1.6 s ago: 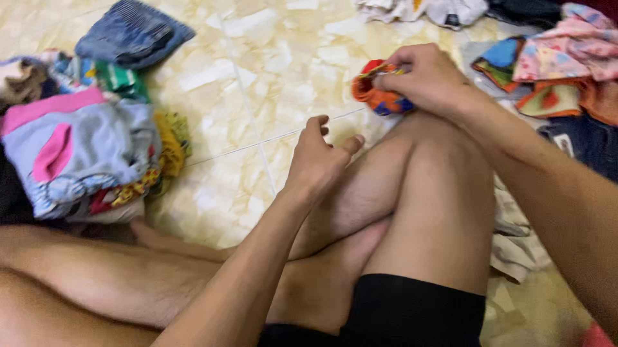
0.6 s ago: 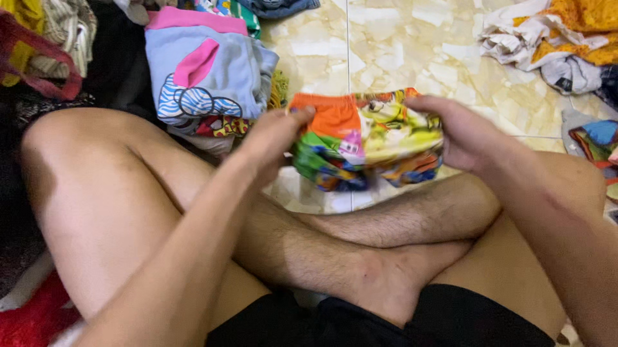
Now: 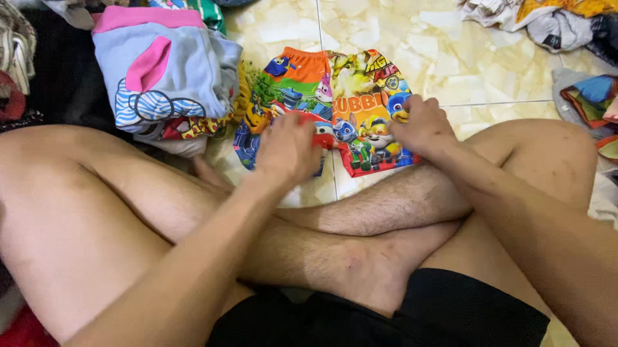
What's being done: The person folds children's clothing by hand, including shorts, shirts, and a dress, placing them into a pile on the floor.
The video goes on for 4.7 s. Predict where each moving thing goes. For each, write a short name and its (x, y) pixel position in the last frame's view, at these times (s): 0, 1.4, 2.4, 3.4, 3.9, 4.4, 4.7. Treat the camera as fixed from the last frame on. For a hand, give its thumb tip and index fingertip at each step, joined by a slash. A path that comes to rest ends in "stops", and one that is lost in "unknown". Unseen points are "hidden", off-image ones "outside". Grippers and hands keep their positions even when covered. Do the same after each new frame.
colorful cartoon-print shorts: (328, 111) (324, 127) (303, 125) (317, 125) stops
left hand: (319, 155)/(313, 140) (388, 163)/(391, 168) (261, 136)/(264, 139) (295, 153)/(283, 151) (292, 159)/(285, 152) (295, 160)/(291, 152) (284, 160)/(292, 157)
right hand: (388, 128)/(408, 114) (398, 88)/(402, 101) (335, 153)/(340, 155) (366, 130)/(358, 132) (356, 137)/(365, 119) (341, 127)/(334, 153) (357, 146)/(358, 130)

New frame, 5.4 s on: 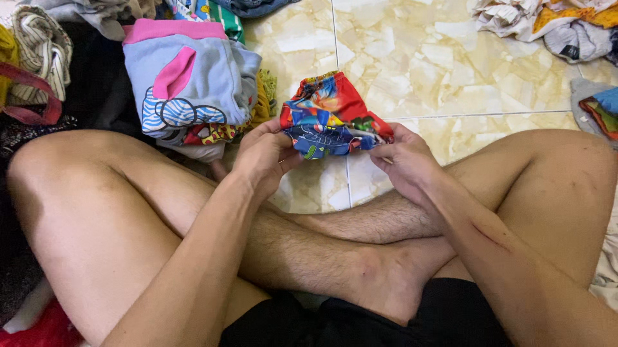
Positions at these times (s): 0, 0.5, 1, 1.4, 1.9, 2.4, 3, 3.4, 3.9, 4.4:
colorful cartoon-print shorts: (331, 118) (334, 123) (331, 129) (330, 130) (330, 130) (332, 124) (330, 120) (338, 132) (347, 139) (348, 136)
left hand: (296, 145)/(300, 125) (294, 141)/(300, 139) (310, 151)/(306, 154) (307, 169)/(303, 157) (308, 156)/(304, 150) (295, 155)/(289, 142) (303, 159)/(304, 140) (299, 154)/(298, 154) (329, 134)/(317, 140) (311, 142)/(293, 141)
right hand: (368, 158)/(372, 133) (393, 135)/(380, 136) (365, 141)/(372, 137) (373, 142)/(380, 138) (361, 146)/(378, 133) (378, 151)/(378, 137) (375, 161)/(373, 136) (385, 144)/(384, 146) (389, 123)/(386, 127) (388, 122)/(401, 125)

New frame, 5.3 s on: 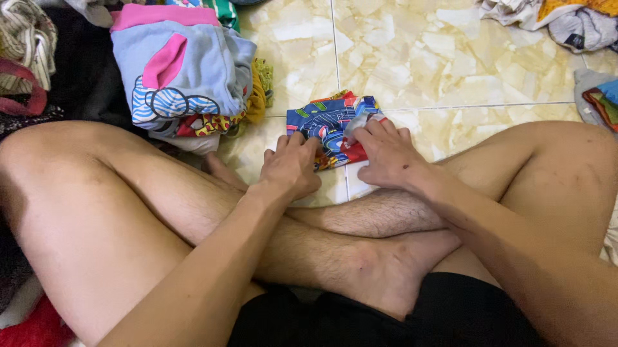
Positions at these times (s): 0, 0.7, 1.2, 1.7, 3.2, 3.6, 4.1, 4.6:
colorful cartoon-print shorts: (332, 128) (334, 132) (347, 133) (333, 132) (260, 73) (128, 34) (112, 55) (112, 55)
left hand: (314, 180)/(315, 160) (308, 163)/(284, 153) (317, 157)/(308, 161) (316, 165)/(308, 158) (223, 83)/(220, 83) (93, 61)/(53, 45) (387, 120)/(386, 112) (426, 165)/(423, 170)
right hand: (365, 175)/(355, 147) (369, 146)/(382, 136) (377, 144)/(386, 126) (360, 127)/(365, 107) (257, 70)/(269, 66) (135, 59)/(133, 54) (412, 94)/(398, 87) (568, 215)/(597, 219)

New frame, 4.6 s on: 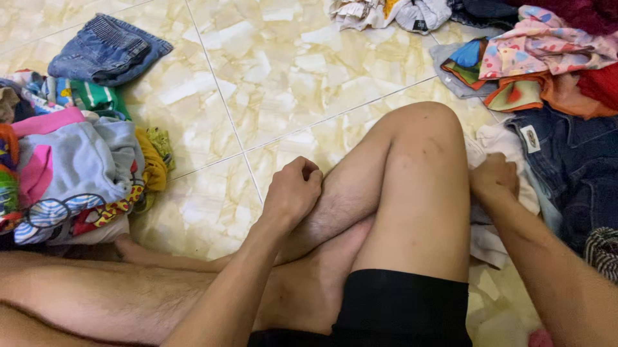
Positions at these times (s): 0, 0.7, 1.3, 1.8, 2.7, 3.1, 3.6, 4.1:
white polo shirt with gray stripe: (500, 188) (262, 118) (207, 187) (217, 153) (257, 180) (253, 175) (232, 129) (240, 99)
left hand: (315, 178)/(320, 181) (264, 159)/(228, 137) (219, 205)/(219, 191) (244, 204)/(249, 184) (238, 211)/(219, 189) (218, 186)/(222, 188) (137, 80)/(126, 80) (236, 176)/(230, 160)
right hand: (467, 170)/(491, 164) (309, 77)/(308, 93) (214, 147)/(245, 128) (244, 85)/(269, 61) (268, 146)/(273, 136) (288, 147)/(276, 124) (310, 51)/(309, 54) (294, 132)/(298, 138)

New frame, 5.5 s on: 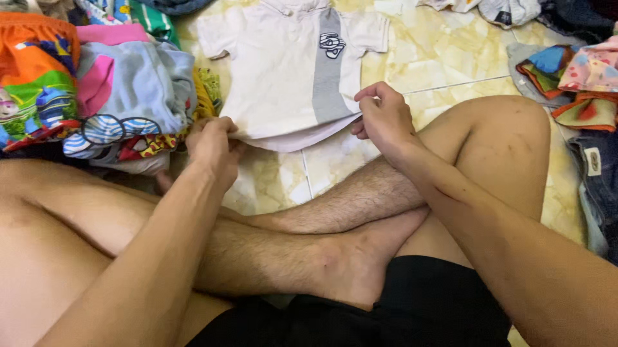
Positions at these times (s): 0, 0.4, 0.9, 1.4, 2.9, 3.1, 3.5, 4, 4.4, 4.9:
white polo shirt with gray stripe: (295, 75) (294, 75) (299, 87) (299, 83) (301, 83) (301, 83) (305, 73) (304, 84) (305, 102) (301, 118)
left hand: (235, 128)/(220, 124) (240, 135)/(229, 125) (259, 152)/(252, 149) (260, 167)/(264, 141) (259, 159)/(264, 153) (257, 159)/(264, 154) (244, 129)/(245, 121) (243, 138)/(251, 148) (274, 181)/(263, 183) (272, 166)/(267, 160)
right hand: (364, 111)/(355, 105) (382, 99)/(367, 96) (381, 118)/(373, 108) (378, 132)/(362, 131) (377, 132)/(362, 130) (377, 131)/(362, 130) (416, 82)/(403, 74) (394, 124)/(386, 112) (386, 132)/(392, 126) (377, 128)/(384, 131)

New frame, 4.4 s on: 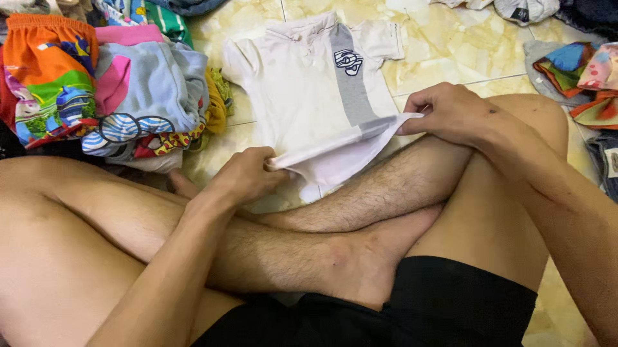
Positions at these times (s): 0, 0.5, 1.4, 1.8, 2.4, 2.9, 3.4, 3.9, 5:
white polo shirt with gray stripe: (319, 101) (314, 117) (314, 99) (318, 108) (313, 108) (312, 111) (304, 113) (306, 107) (318, 104)
left hand: (287, 179)/(276, 181) (285, 165)/(280, 159) (239, 118)/(235, 120) (257, 140)/(256, 145) (251, 139)/(240, 128) (281, 158)/(282, 160) (260, 101)/(247, 101) (294, 138)/(285, 120) (257, 126)/(262, 134)
right hand: (400, 132)/(406, 126) (391, 127)/(397, 130) (375, 93)/(375, 100) (379, 90)/(381, 101) (387, 88)/(389, 92) (360, 70)/(360, 57) (332, 140)/(339, 116) (333, 142)/(342, 116) (386, 124)/(385, 123)

